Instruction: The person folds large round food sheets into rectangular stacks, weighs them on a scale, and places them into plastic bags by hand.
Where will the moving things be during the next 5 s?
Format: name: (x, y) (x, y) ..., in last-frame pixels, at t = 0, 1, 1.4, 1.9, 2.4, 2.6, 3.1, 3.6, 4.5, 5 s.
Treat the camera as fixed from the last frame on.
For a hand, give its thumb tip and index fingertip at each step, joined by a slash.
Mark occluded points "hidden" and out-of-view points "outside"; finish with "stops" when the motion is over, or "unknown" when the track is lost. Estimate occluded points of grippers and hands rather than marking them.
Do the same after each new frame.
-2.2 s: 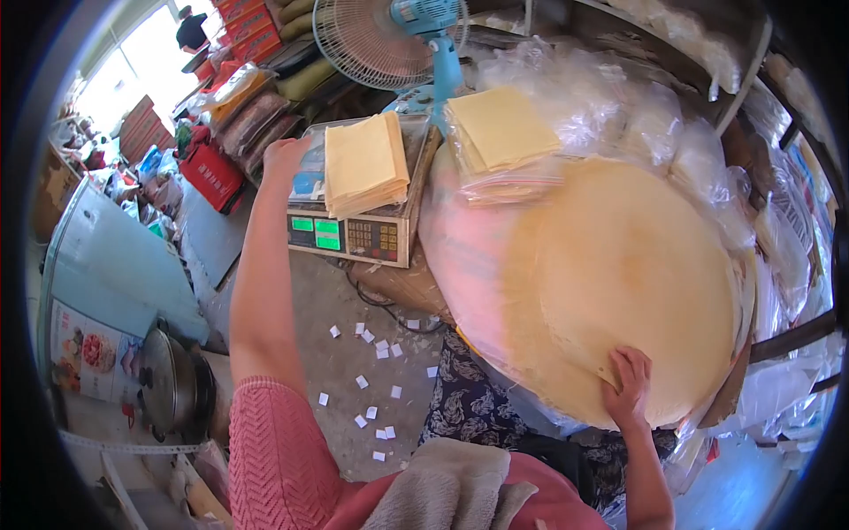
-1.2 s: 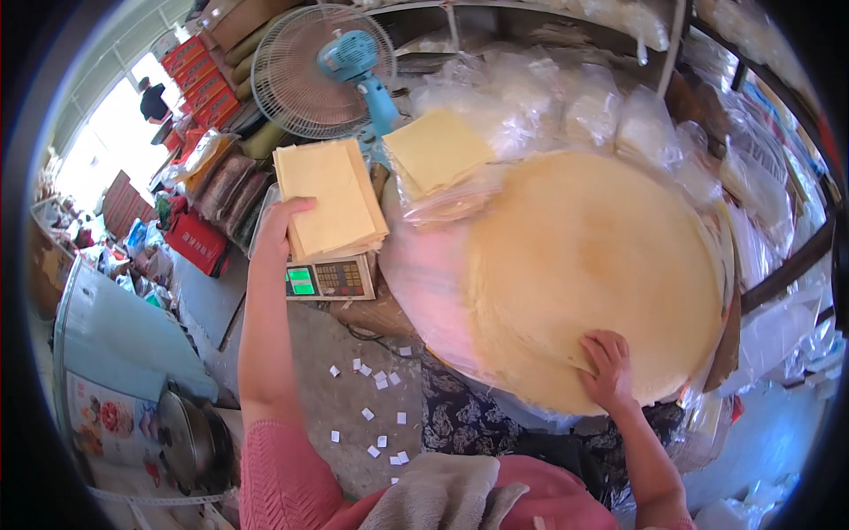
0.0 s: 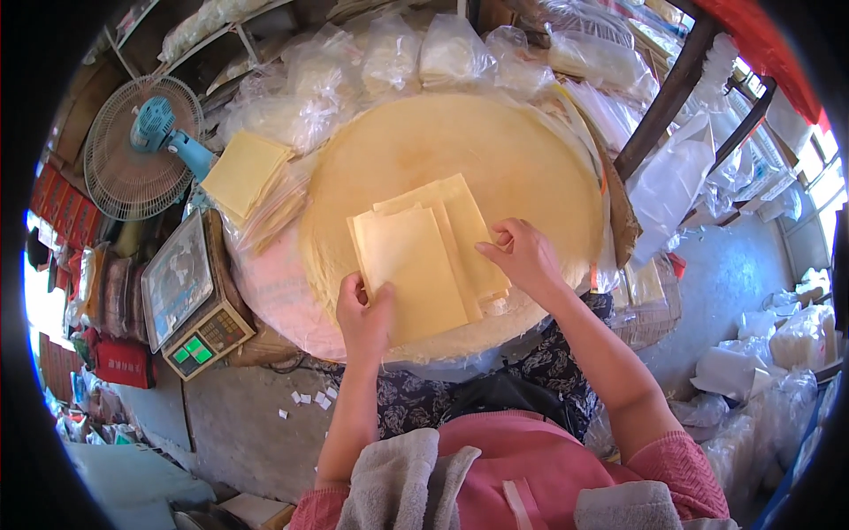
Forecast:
stack of folded yellow food sheets: (411, 272) (431, 270) (444, 249) (447, 244) (447, 245) (445, 252) (447, 248) stops
folded yellow food sheet: (464, 225) (481, 183) (443, 247) hidden hidden hidden hidden hidden hidden hidden
left hand: (392, 284)/(374, 273) (409, 258)/(389, 234) (369, 262)/(362, 245) (428, 227)/(389, 190) (434, 238)/(406, 203) (435, 242)/(408, 207) (434, 238)/(410, 203) (400, 240)/(392, 214) (401, 242)/(396, 217) (401, 242)/(396, 220)
right hand: (484, 248)/(501, 236) (539, 180)/(537, 124) (488, 240)/(489, 207) (455, 226)/(468, 181) (449, 232)/(458, 194) (450, 237)/(459, 198) (452, 234)/(460, 196) (602, 104)/(603, 103) (615, 123)/(618, 123) (616, 120)/(621, 117)

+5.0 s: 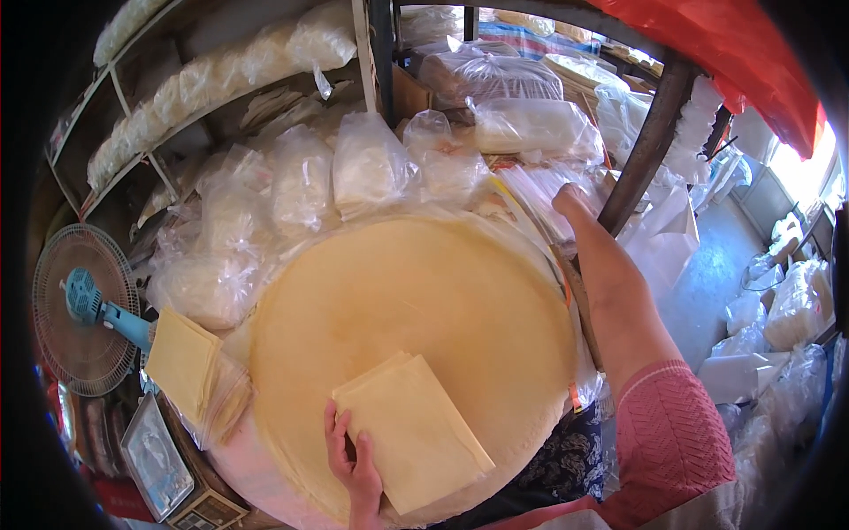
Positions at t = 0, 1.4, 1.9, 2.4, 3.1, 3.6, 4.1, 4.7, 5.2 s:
clear zip plastic bag: hidden (478, 183) (414, 497) (433, 523) outside (432, 519) outside outside outside
left hand: (361, 436)/(349, 413) (360, 434)/(347, 413) (389, 525)/(383, 510) (394, 523)/(397, 511) outside (353, 516)/(350, 513) outside outside outside
right hand: (565, 195)/(569, 188) (451, 184)/(445, 182) (364, 480)/(373, 478) (403, 518)/(415, 513) outside (399, 521)/(413, 523) unknown

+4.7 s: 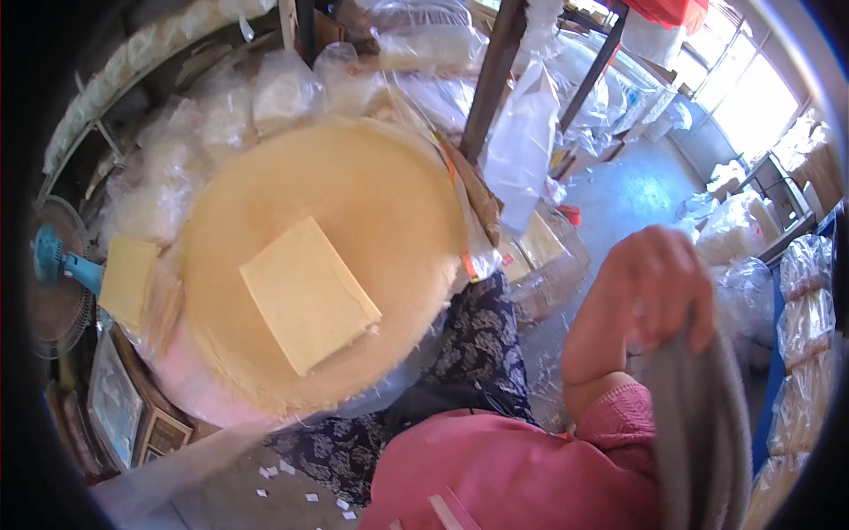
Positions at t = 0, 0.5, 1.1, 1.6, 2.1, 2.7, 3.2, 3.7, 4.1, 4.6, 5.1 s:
stack of folded yellow food sheets: (309, 294) (309, 294) (309, 294) (309, 294) (309, 294) (309, 294) (318, 286) (392, 296) (397, 319) (370, 334) (375, 335)
clear zip plastic bag: (179, 474) (135, 343) (258, 328) (284, 309) (319, 331) (206, 342) (203, 312) (239, 306) (267, 306) (248, 289) (258, 275)
left hand: (189, 434)/(197, 432) (154, 366)/(140, 353) (313, 343)/(308, 324) (377, 374)/(372, 354) (442, 398)/(437, 371) (216, 359)/(209, 354) (235, 336)/(230, 328) (278, 321)/(273, 314) (315, 312)/(307, 299) (292, 279)/(296, 269) (330, 301)/(329, 276)
right hand: (707, 330)/(709, 342) (337, 396)/(304, 413) (281, 330)/(259, 293) (296, 341)/(263, 294) (281, 365)/(242, 288) (297, 302)/(281, 282) (309, 267)/(316, 255) (417, 278)/(392, 265) (400, 298)/(391, 282) (351, 309)/(327, 277) (341, 292)/(340, 274)

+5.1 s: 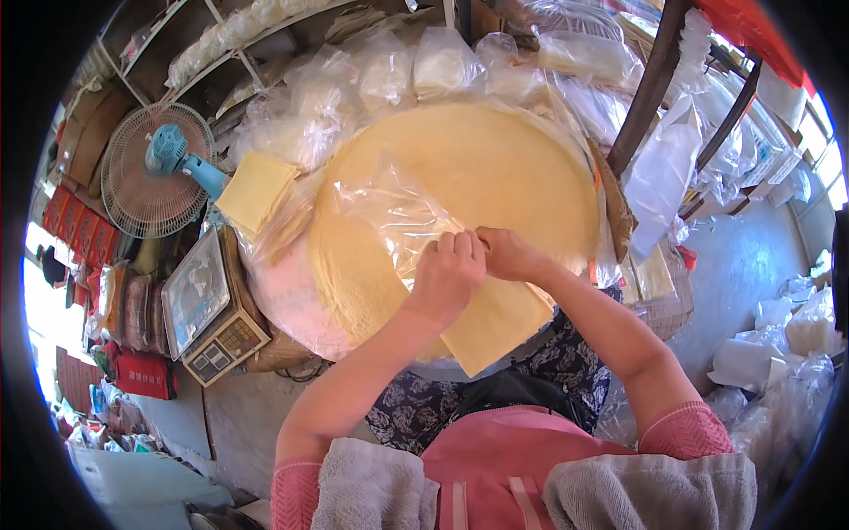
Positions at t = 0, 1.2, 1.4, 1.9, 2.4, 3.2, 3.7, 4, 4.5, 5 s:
stack of folded yellow food sheets: (488, 307) (441, 223) (439, 219) (447, 228) (430, 222) (448, 230) (428, 224) (433, 228) (399, 189) (420, 221)
clear zip plastic bag: (398, 219) (448, 145) (441, 150) (442, 165) (443, 165) (455, 231) (434, 225) (441, 232) (412, 169) (432, 209)
left hand: (462, 261)/(470, 238) (431, 259)/(398, 217) (437, 256)/(409, 219) (445, 273)/(432, 253) (430, 254)/(402, 217) (435, 277)/(422, 254) (429, 277)/(407, 268) (428, 291)/(402, 281) (318, 146)/(316, 126) (336, 172)/(343, 152)
right hand: (470, 259)/(473, 243) (477, 246)/(472, 199) (468, 242)/(467, 206) (473, 263)/(473, 221) (475, 239)/(476, 193) (489, 257)/(486, 226) (483, 250)/(487, 228) (496, 260)/(505, 252) (481, 86)/(474, 93) (467, 169)/(436, 151)

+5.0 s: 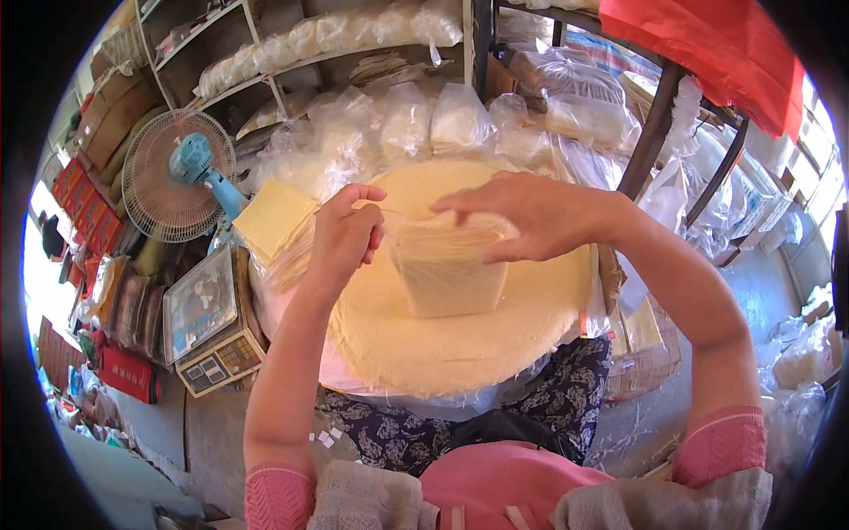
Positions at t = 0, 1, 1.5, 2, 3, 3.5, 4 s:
stack of folded yellow food sheets: (451, 265) (460, 283) (460, 284) (470, 292) (469, 301) (465, 288) (451, 295)
clear zip plastic bag: (451, 257) (458, 265) (458, 271) (468, 283) (467, 295) (463, 283) (445, 291)
left hand: (373, 214)/(379, 197) (440, 284)/(410, 232) (433, 283)/(414, 254) (417, 287)/(397, 257) (423, 294)/(397, 263) (442, 296)/(420, 268) (445, 299)/(421, 271)
right hand: (488, 226)/(464, 209) (540, 219)/(538, 208) (539, 236)/(546, 228) (516, 251)/(530, 246) (489, 259)/(498, 256) (478, 263)/(493, 252) (457, 270)/(466, 257)

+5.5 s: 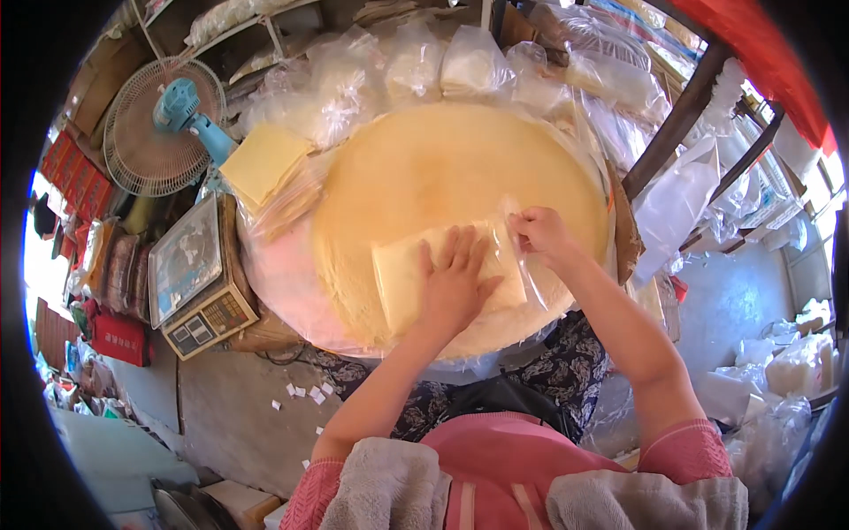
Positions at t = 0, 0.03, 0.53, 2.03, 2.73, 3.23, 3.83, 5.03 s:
stack of folded yellow food sheets: (444, 276) (447, 274) (447, 275) (660, 329) (609, 299) (613, 305) hidden hidden
clear zip plastic bag: (458, 274) (461, 271) (462, 275) (650, 336) (602, 306) (613, 309) hidden hidden
large round yellow food sheet: (460, 228) (460, 228) (460, 228) (460, 228) (460, 228) (460, 228) (460, 228) (464, 173)
left hand: (493, 270)/(480, 234) (496, 278)/(484, 241) (486, 284)/(479, 248) (556, 262)/(555, 228) unknown
right hand: (509, 209)/(514, 221) (513, 216)/(518, 228) (507, 209)/(511, 221) (651, 363)/(643, 353) (595, 321)/(596, 329) (612, 338)/(617, 339) (496, 304)/(498, 294) (486, 237)/(466, 218)

